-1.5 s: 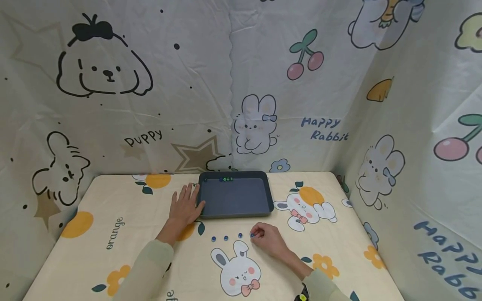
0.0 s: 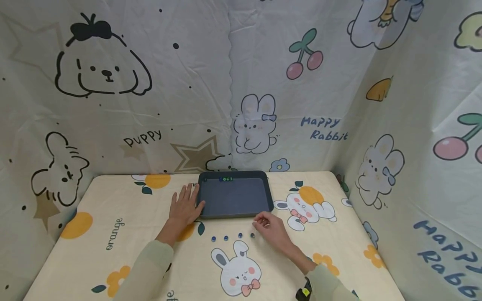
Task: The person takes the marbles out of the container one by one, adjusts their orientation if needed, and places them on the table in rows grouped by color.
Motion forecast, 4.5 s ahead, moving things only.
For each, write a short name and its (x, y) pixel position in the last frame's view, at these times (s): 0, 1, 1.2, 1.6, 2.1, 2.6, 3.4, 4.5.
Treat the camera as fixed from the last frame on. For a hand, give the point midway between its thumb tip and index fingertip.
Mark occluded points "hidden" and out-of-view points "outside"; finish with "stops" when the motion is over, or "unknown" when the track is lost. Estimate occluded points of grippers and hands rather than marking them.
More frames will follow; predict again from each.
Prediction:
blue glass marble: (221, 180) hidden hidden (220, 178) (226, 178) (232, 178) (265, 219) (262, 234)
right hand: (253, 220) (220, 177) (219, 177) (220, 180) (223, 183) (231, 181) (263, 219) (260, 232)

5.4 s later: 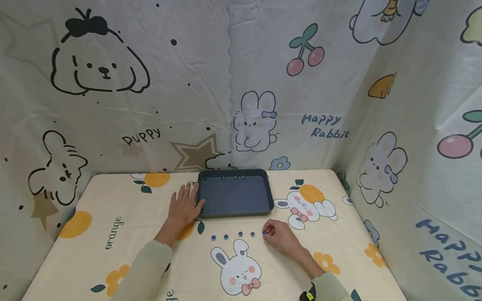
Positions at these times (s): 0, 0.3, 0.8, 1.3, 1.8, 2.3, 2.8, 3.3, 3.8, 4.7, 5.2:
green glass marble: (224, 178) (224, 178) (224, 178) (224, 178) (224, 178) (224, 178) (222, 177) (222, 178) (222, 191) (210, 250) (210, 253)
right hand: (263, 231) (263, 231) (263, 231) (263, 231) (265, 217) (237, 187) (221, 176) (222, 180) (222, 191) (211, 249) (211, 251)

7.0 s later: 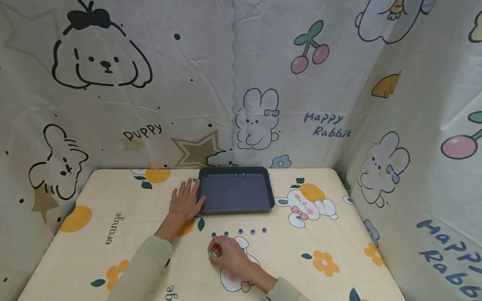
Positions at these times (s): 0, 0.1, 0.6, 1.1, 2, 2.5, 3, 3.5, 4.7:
green glass marble: (236, 174) (236, 174) (236, 174) (236, 174) (236, 174) (237, 175) (237, 176) (234, 192) (226, 254)
right hand: (210, 252) (210, 252) (209, 252) (209, 251) (226, 202) (235, 175) (235, 178) (233, 192) (226, 252)

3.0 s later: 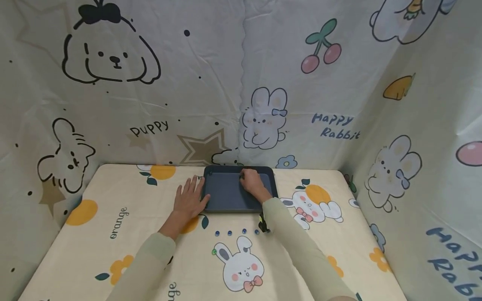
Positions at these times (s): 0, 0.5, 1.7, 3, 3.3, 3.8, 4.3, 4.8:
green glass marble: (242, 176) (239, 191) (230, 253) stops
right hand: (240, 177) (238, 192) (229, 251) (228, 253) (228, 253) (230, 216) (213, 203) (212, 202)

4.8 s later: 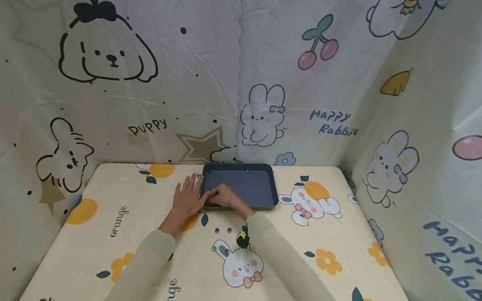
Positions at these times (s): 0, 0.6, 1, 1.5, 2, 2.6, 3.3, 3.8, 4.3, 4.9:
green glass marble: (209, 201) (238, 191) (247, 208) (244, 244) (244, 250) stops
right hand: (211, 200) (238, 190) (247, 206) (245, 241) (244, 248) stops

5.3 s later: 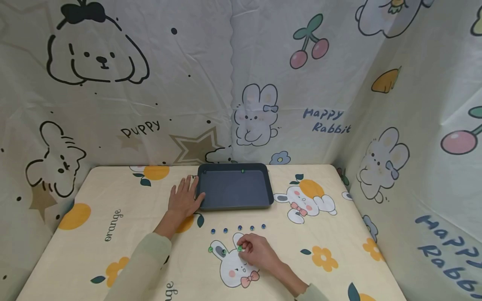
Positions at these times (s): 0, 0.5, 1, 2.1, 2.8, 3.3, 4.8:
green glass marble: (242, 171) (242, 171) (242, 171) (245, 171) (248, 180) (251, 192) (252, 246)
right hand: (239, 248) (244, 230) (247, 186) (244, 173) (247, 179) (250, 191) (251, 243)

